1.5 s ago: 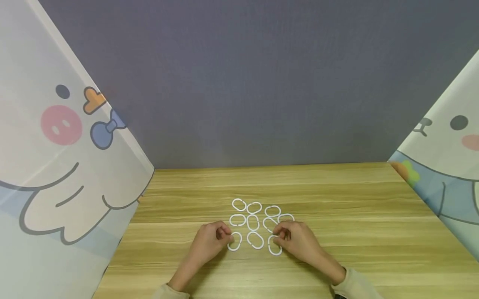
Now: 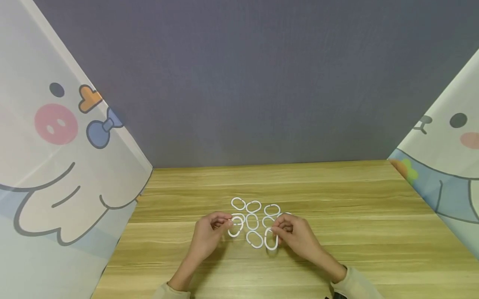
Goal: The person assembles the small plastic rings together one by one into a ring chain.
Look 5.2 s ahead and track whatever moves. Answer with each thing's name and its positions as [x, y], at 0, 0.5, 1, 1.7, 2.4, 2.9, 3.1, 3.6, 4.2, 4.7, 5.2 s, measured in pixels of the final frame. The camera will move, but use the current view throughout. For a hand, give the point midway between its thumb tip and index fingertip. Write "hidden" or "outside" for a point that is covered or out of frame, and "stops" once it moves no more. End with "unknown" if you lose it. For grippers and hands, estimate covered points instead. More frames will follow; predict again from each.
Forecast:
white plastic ring: [235, 227] [240, 220] [247, 220] [249, 221] [251, 220] [250, 221] [250, 222] [248, 223] stops
white plastic ring: [271, 238] [262, 234] [259, 225] [258, 217] [257, 211] [255, 212] [254, 212] [252, 216] [249, 216] [247, 213] [246, 213]
left hand: [231, 226] [235, 222] [240, 221] [243, 222] [248, 229] [248, 230] [248, 229] [243, 221] [242, 221] [239, 219] [238, 218]
right hand: [273, 235] [266, 229] [262, 223] [263, 214] [265, 215] [264, 218] [263, 219] [261, 222] [259, 224] [257, 228] [252, 239]

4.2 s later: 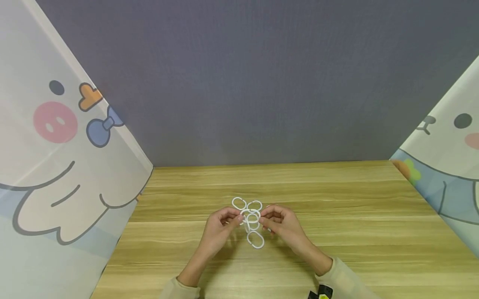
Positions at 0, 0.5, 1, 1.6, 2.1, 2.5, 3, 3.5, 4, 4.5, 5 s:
white plastic ring: [255, 239] [255, 239] [255, 239] [256, 239] [256, 240] [257, 241] [261, 240] [267, 219] [267, 212] [263, 215] [261, 216]
right hand: [260, 224] [257, 228] [253, 239] [252, 244] [252, 245] [255, 246] [257, 241] [266, 219] [269, 212] [263, 214] [263, 216]

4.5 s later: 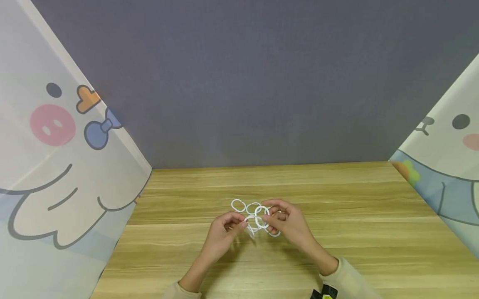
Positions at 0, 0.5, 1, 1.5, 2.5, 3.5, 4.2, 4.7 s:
white plastic ring: [251, 231] [251, 231] [251, 231] [256, 230] [258, 230] [252, 228] [239, 234] [206, 244]
white plastic ring: [254, 223] [254, 223] [254, 221] [255, 220] [255, 220] [251, 222] [239, 226] [203, 232]
white plastic ring: [263, 217] [261, 218] [261, 217] [262, 219] [262, 214] [255, 215] [242, 217] [203, 219]
left hand: [246, 227] [246, 227] [246, 226] [246, 226] [247, 228] [246, 223] [235, 223] [203, 217]
right hand: [262, 216] [262, 218] [261, 219] [262, 220] [269, 215] [264, 221] [260, 230] [265, 232]

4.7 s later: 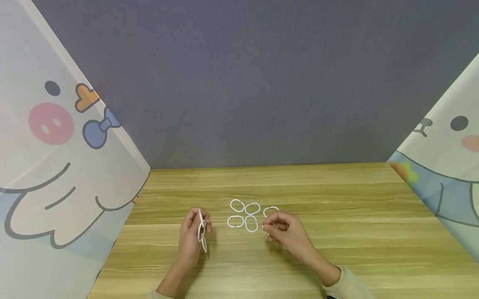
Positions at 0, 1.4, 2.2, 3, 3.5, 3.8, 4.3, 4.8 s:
white plastic ring: [204, 244] [216, 251] stops
white plastic ring: [201, 233] [222, 239] stops
white plastic ring: [201, 219] [228, 230] [231, 231] stops
left hand: [201, 217] [222, 232] [223, 234] [222, 235] [223, 235] stops
right hand: [264, 232] [258, 236] [247, 225] [247, 226] [250, 231] [251, 231] [253, 221] [251, 224]

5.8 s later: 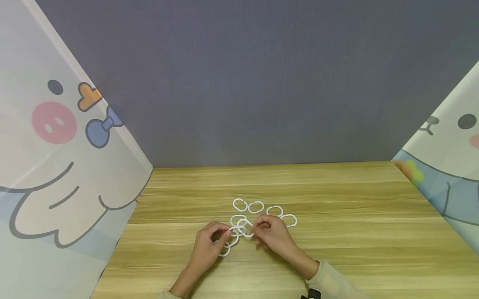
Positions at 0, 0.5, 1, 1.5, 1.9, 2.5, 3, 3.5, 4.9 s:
white plastic ring: [237, 231] [236, 235] [242, 240] [240, 245] [239, 246] [240, 247] [238, 251] stops
white plastic ring: [245, 228] [252, 234] [255, 239] [254, 245] [252, 246] [251, 247] stops
left hand: [231, 237] [229, 239] [227, 246] [225, 246] [239, 256] [241, 256] [238, 254] stops
right hand: [250, 234] [254, 234] [258, 238] [257, 245] [255, 247] [253, 249] [258, 240] [274, 227] [269, 228]

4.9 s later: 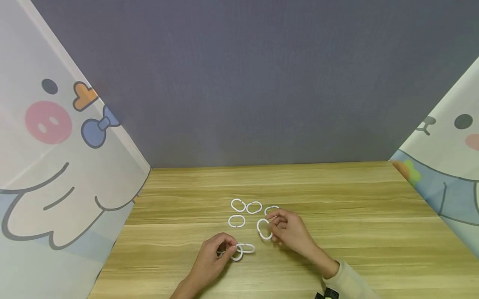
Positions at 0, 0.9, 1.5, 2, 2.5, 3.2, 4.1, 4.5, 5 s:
white plastic ring: [264, 229] [251, 243] [252, 243] [254, 240] [257, 237] [255, 234] [253, 235] stops
left hand: [236, 253] [236, 253] [236, 254] [236, 251] [235, 250] [236, 249] [242, 238] [245, 244] [244, 244]
right hand: [267, 228] [252, 243] [252, 245] [253, 240] [261, 237] [261, 240] [260, 241] [259, 243] [267, 230]

